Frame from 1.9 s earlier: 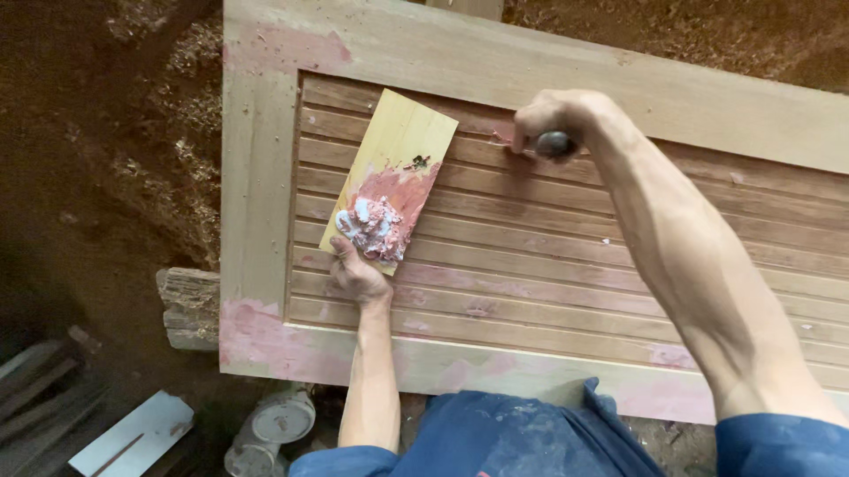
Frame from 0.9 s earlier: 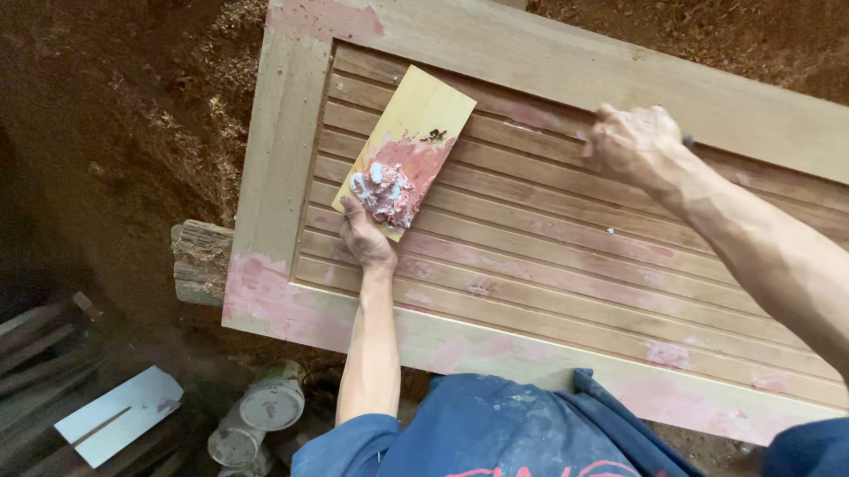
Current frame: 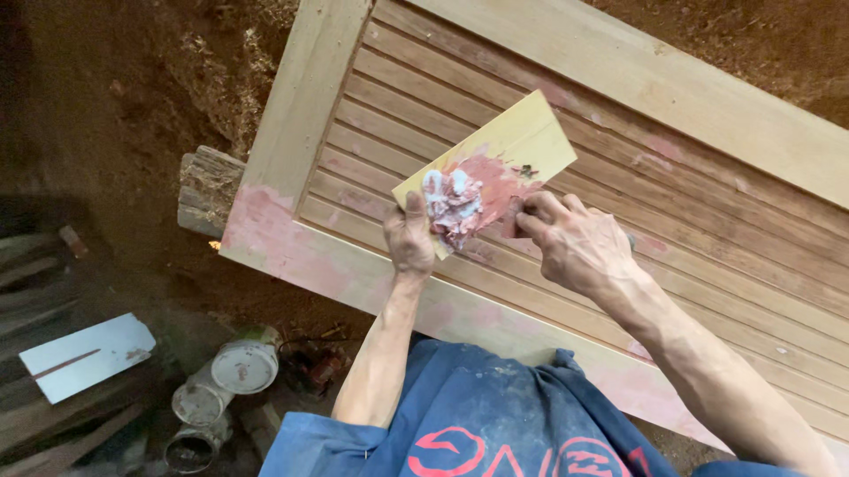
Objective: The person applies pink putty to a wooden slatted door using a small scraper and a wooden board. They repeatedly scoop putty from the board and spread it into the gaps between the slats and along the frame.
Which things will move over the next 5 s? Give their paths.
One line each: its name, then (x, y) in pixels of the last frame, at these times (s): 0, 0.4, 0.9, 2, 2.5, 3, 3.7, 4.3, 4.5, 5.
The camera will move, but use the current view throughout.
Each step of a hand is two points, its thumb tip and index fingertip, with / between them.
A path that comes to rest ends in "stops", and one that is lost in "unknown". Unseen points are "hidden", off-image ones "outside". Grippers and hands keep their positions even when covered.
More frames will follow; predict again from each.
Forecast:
small yellow wooden board with pink putty: (486, 172) (404, 148) (407, 145) (408, 148) (404, 148) (406, 151) stops
putty scraper with dark handle: (550, 228) (589, 82) (557, 47) (561, 45) (560, 66) (629, 124) (511, 126) (508, 128) (508, 129) (561, 111)
left hand: (408, 194)/(431, 184) (340, 190)/(359, 177) (346, 189)/(364, 179) (348, 192)/(367, 184) (347, 190)/(366, 182) (348, 190)/(365, 181) (349, 189)/(365, 184) (350, 188)/(367, 181) (351, 188)/(368, 182) (350, 193)/(370, 190)
right hand: (548, 243)/(522, 222) (575, 114)/(544, 99) (555, 88)/(525, 90) (557, 82)/(523, 88) (542, 88)/(523, 89) (605, 138)/(613, 144) (503, 115)/(531, 98) (501, 115)/(528, 96) (504, 111)/(521, 100) (547, 103)/(570, 118)

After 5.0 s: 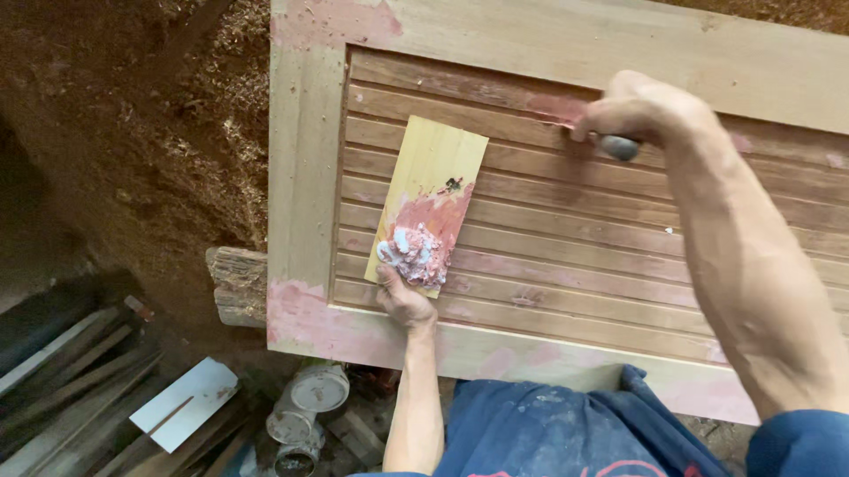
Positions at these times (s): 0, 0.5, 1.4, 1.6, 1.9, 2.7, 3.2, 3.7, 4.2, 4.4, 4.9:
small yellow wooden board with pink putty: (427, 205) (425, 204) (423, 206) (418, 205) (414, 208) (415, 205) (411, 205) (422, 204) (429, 210) (440, 226) (530, 231)
putty scraper with dark handle: (594, 138) (659, 128) (636, 87) (756, 107) (760, 136) (706, 110) (774, 115) (693, 171) (566, 215) (584, 246) (641, 312)
left hand: (377, 270)/(396, 251) (377, 267)/(395, 247) (377, 266)/(389, 244) (374, 267)/(387, 247) (372, 266)/(383, 246) (373, 265)/(385, 246) (371, 265)/(383, 246) (379, 262)/(392, 243) (372, 270)/(389, 244) (383, 278)/(404, 246) (453, 265)/(477, 235)
right hand: (575, 131)/(607, 144) (652, 151)/(612, 123) (593, 128)/(585, 122) (710, 145)/(702, 136) (739, 171)/(699, 137) (680, 138)/(646, 141) (730, 157)/(695, 150) (677, 167)/(664, 146) (564, 195)/(552, 191) (579, 224)/(568, 228) (625, 316)/(639, 290)

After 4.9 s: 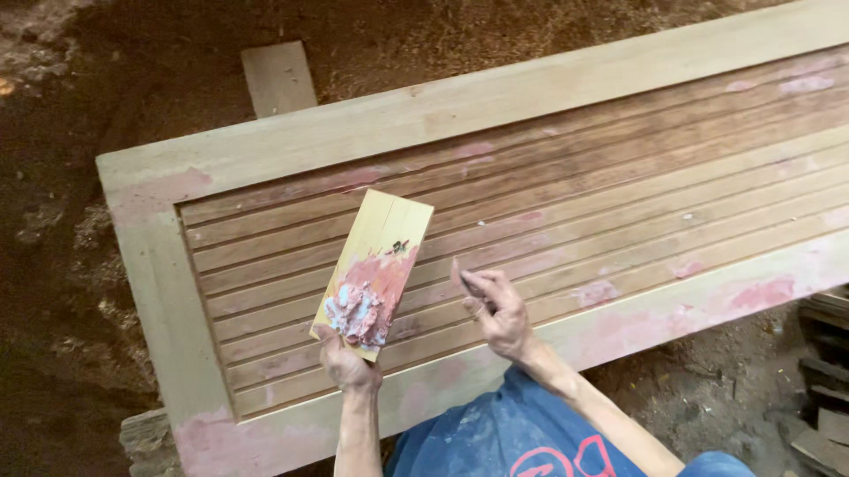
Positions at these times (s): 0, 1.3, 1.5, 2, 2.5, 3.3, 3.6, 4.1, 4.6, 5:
small yellow wooden board with pink putty: (373, 272) (640, 263) (605, 253) (529, 251) (494, 242) stops
putty scraper with dark handle: (478, 291) (705, 299) (687, 253) (660, 185) (558, 67) (520, 83) (528, 81) (534, 72) (529, 76) (557, 68)
left hand: (315, 324)/(337, 294) (601, 296)/(597, 291) (560, 289)/(565, 281) (503, 309)/(497, 285) (493, 295)/(485, 293) (494, 288)/(493, 293) stops
right hand: (468, 300)/(467, 275) (691, 312)/(667, 298) (683, 272)/(662, 264) (654, 165)/(624, 171) (549, 88)/(535, 90) (527, 106)/(527, 89) (529, 96)/(524, 89) (526, 107)/(543, 85) (516, 93)/(524, 91) (547, 93)/(557, 76)

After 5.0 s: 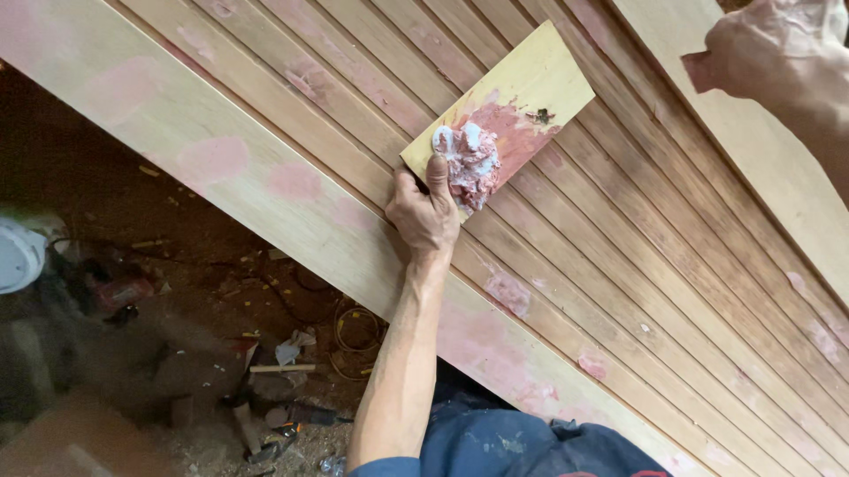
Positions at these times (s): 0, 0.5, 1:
putty scraper with dark handle: (743, 56) (736, 60) (714, 117)
left hand: (440, 163)/(427, 182) (435, 160)/(425, 183) (426, 158)/(418, 157)
right hand: (699, 73)/(727, 69) (684, 73)/(708, 78) (689, 120)/(704, 121)

